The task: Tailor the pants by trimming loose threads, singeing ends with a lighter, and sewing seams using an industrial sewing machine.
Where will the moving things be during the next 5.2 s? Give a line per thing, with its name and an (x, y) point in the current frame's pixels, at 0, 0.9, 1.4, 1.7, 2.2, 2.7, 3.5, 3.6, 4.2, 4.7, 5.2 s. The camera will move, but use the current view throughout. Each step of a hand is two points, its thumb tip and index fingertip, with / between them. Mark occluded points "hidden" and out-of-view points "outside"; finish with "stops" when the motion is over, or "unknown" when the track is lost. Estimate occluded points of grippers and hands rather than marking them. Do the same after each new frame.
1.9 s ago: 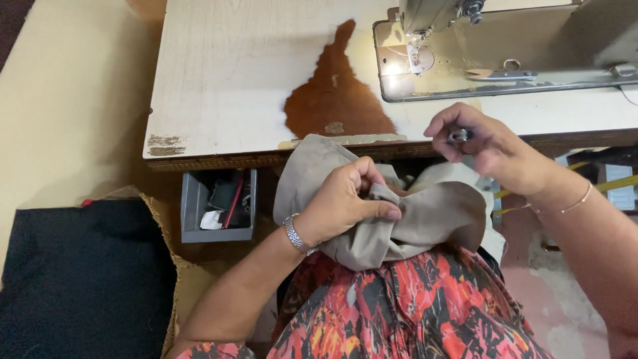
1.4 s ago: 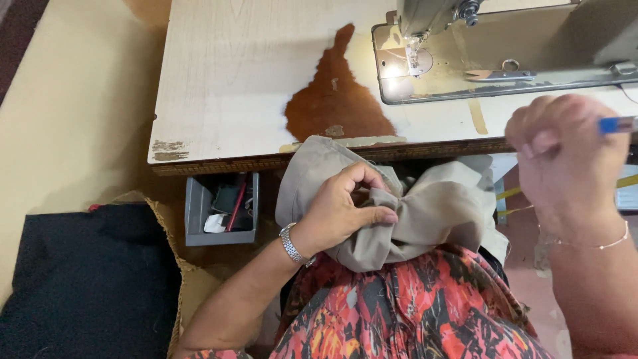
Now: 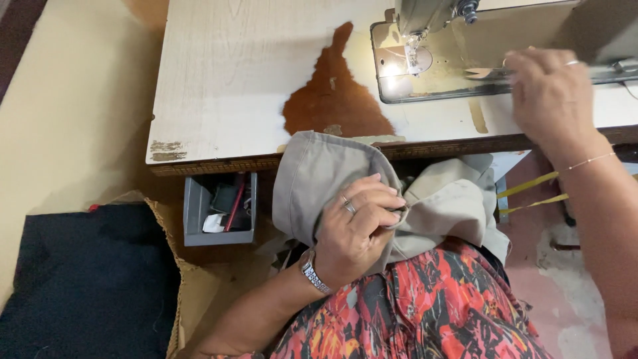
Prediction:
khaki pants: (394, 204) (394, 214) (398, 207) (397, 207) (399, 206) (399, 204) (389, 213) (388, 214) (384, 215) (384, 215) (383, 208)
metal thread snips: (493, 74) (466, 164) (427, 220) (426, 219) (427, 219) (423, 216) (479, 210) (457, 206) (420, 205) (478, 179) (422, 236)
left hand: (406, 212)/(393, 220) (399, 206)/(384, 207) (401, 206)/(389, 212) (402, 205)/(390, 210) (403, 207)/(390, 215) (395, 205)/(390, 222) (399, 208)/(385, 204) (399, 209)/(385, 206) (402, 210)/(388, 207) stops
right hand: (521, 76)/(506, 59) (474, 159)/(457, 174) (434, 233)/(423, 217) (434, 232)/(423, 218) (435, 233)/(425, 216) (432, 224)/(420, 208) (479, 222)/(460, 193) (455, 216)/(445, 195) (425, 209)/(429, 195) (478, 186)/(469, 168) (428, 204)/(409, 193)

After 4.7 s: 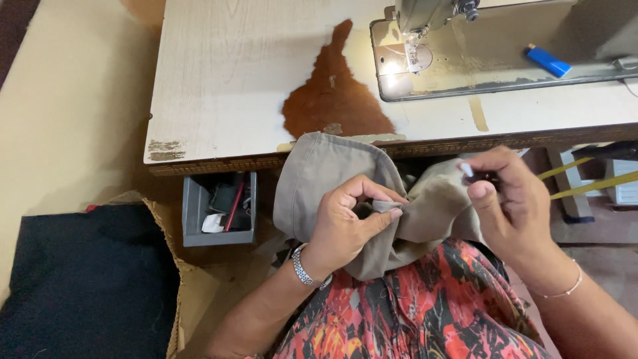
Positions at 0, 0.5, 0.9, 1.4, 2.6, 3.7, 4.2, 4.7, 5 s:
khaki pants: (384, 214) (383, 208) (385, 201) (382, 199) (385, 212) (377, 216) (394, 209) (395, 218) (397, 214)
metal thread snips: (478, 177) (422, 236) (440, 243) (444, 250) (425, 200) (467, 163) (458, 145) (375, 150) (419, 119)
left hand: (400, 210)/(392, 206) (401, 208)/(390, 203) (406, 212)/(404, 219) (406, 230)/(410, 230) (408, 191)/(416, 195) (277, 148)/(266, 163) (326, 157)/(326, 157) (344, 165)/(336, 190) (339, 162)/(324, 191)
right hand: (478, 185)/(469, 167) (428, 203)/(408, 192) (425, 216)/(420, 194) (442, 238)/(428, 210) (428, 208)/(422, 189) (437, 166)/(437, 168) (435, 157)/(426, 148) (373, 145)/(384, 137) (409, 129)/(413, 108)

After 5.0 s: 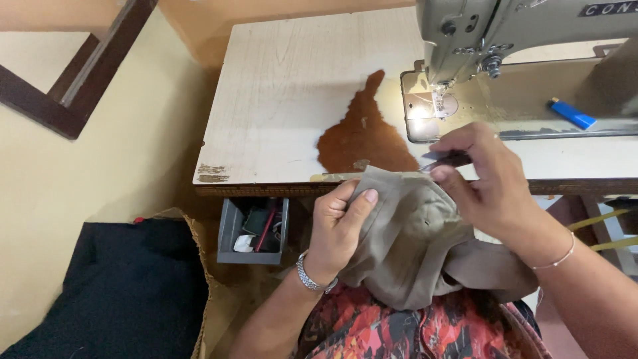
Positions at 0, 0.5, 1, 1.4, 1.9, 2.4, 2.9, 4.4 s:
khaki pants: (424, 244) (424, 249) (431, 248) (432, 254) (429, 255) (434, 253) (436, 257) (429, 251)
metal thread snips: (447, 160) (474, 198) (546, 152) (473, 229) (462, 237) (518, 174) (451, 206) (477, 199)
left hand: (371, 193)/(356, 218) (371, 180)/(378, 132) (411, 206)/(393, 189) (413, 189)/(408, 209) (418, 209)/(413, 204) (430, 225)/(417, 202) (418, 208)/(415, 223) (409, 201)/(406, 154)
right hand: (437, 168)/(441, 150) (437, 218)/(422, 192) (496, 142)/(493, 161) (430, 201)/(428, 200) (439, 199)/(430, 200) (470, 163)/(466, 169) (461, 214)/(448, 195) (437, 205)/(430, 199)

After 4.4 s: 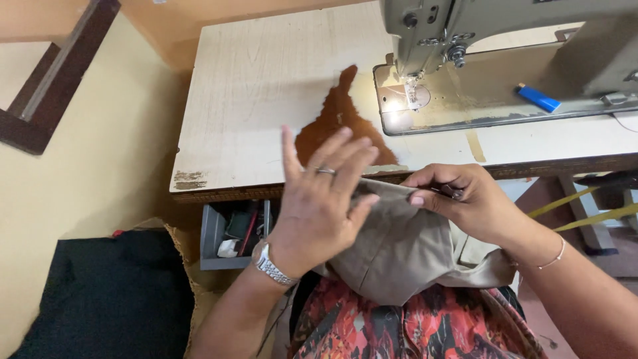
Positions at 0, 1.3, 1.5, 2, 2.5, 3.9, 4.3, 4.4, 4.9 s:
khaki pants: (407, 244) (370, 229) (369, 229) (368, 232) (371, 233) (353, 171) (353, 174) (358, 182) (354, 185)
metal thread snips: (449, 190) (406, 197) (402, 188) (400, 193) (389, 197) (469, 101) (440, 107) (436, 111) (396, 208)
left hand: (383, 197)/(374, 151) (371, 178)/(346, 189) (369, 175)/(323, 186) (370, 173)/(331, 188) (377, 179)/(338, 191) (230, 214)/(237, 210) (230, 213)/(234, 207) (233, 215)/(239, 211) (180, 108)/(183, 114)
right hand: (412, 199)/(405, 193) (403, 206)/(409, 181) (401, 196)/(409, 180) (399, 200)/(407, 184) (383, 200)/(402, 191) (437, 99)/(430, 92) (413, 107)/(409, 107) (410, 111)/(410, 115) (390, 216)/(397, 204)

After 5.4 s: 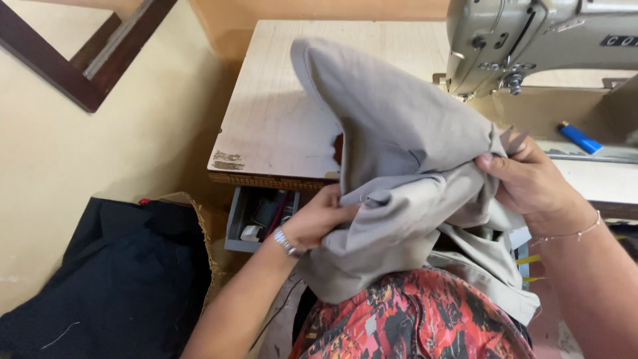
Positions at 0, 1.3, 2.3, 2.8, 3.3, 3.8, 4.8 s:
khaki pants: (414, 184) (406, 197) (424, 200) (414, 206) (415, 204) (416, 203) (412, 200)
metal thread snips: (512, 141) (541, 197) (510, 214) (467, 207) (444, 206) (445, 193) (435, 174)
left hand: (369, 208)/(377, 202) (329, 117)/(356, 119) (411, 166)/(420, 158) (393, 208)/(393, 139) (420, 190)/(428, 168) (414, 185)/(409, 195) (421, 235)/(386, 231)
right hand: (480, 160)/(471, 158) (526, 199)/(504, 183) (512, 204)/(482, 188) (443, 212)/(457, 171) (445, 204)/(440, 193) (445, 196)/(443, 180) (434, 184)/(441, 162)

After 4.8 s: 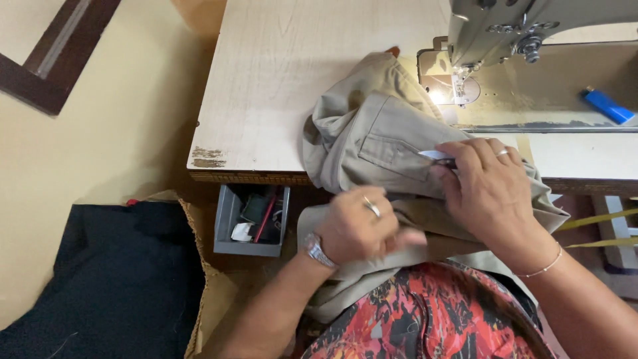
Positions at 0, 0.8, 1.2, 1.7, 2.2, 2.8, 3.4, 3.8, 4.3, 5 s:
khaki pants: (414, 189) (397, 196) stops
metal thread snips: (439, 159) (411, 171) (406, 167) (387, 167) (393, 168) (396, 163) (394, 160) (395, 159) (372, 159) (370, 172)
left hand: (422, 240)/(384, 232) (366, 168)/(373, 165) (367, 166)/(368, 172) (370, 171)/(368, 177) (363, 160)/(364, 138) (348, 168)/(347, 171) (366, 166)/(363, 153) (355, 156)/(352, 165) (357, 158)/(356, 165) (332, 165)/(346, 148)
right hand: (438, 170)/(446, 145) (415, 177)/(417, 161) (411, 174)/(414, 158) (389, 171)/(397, 164) (388, 175)/(398, 157) (392, 175)/(400, 153) (391, 167)/(395, 151) (391, 174)/(395, 152) (375, 157)/(381, 153) (382, 167)/(380, 161)

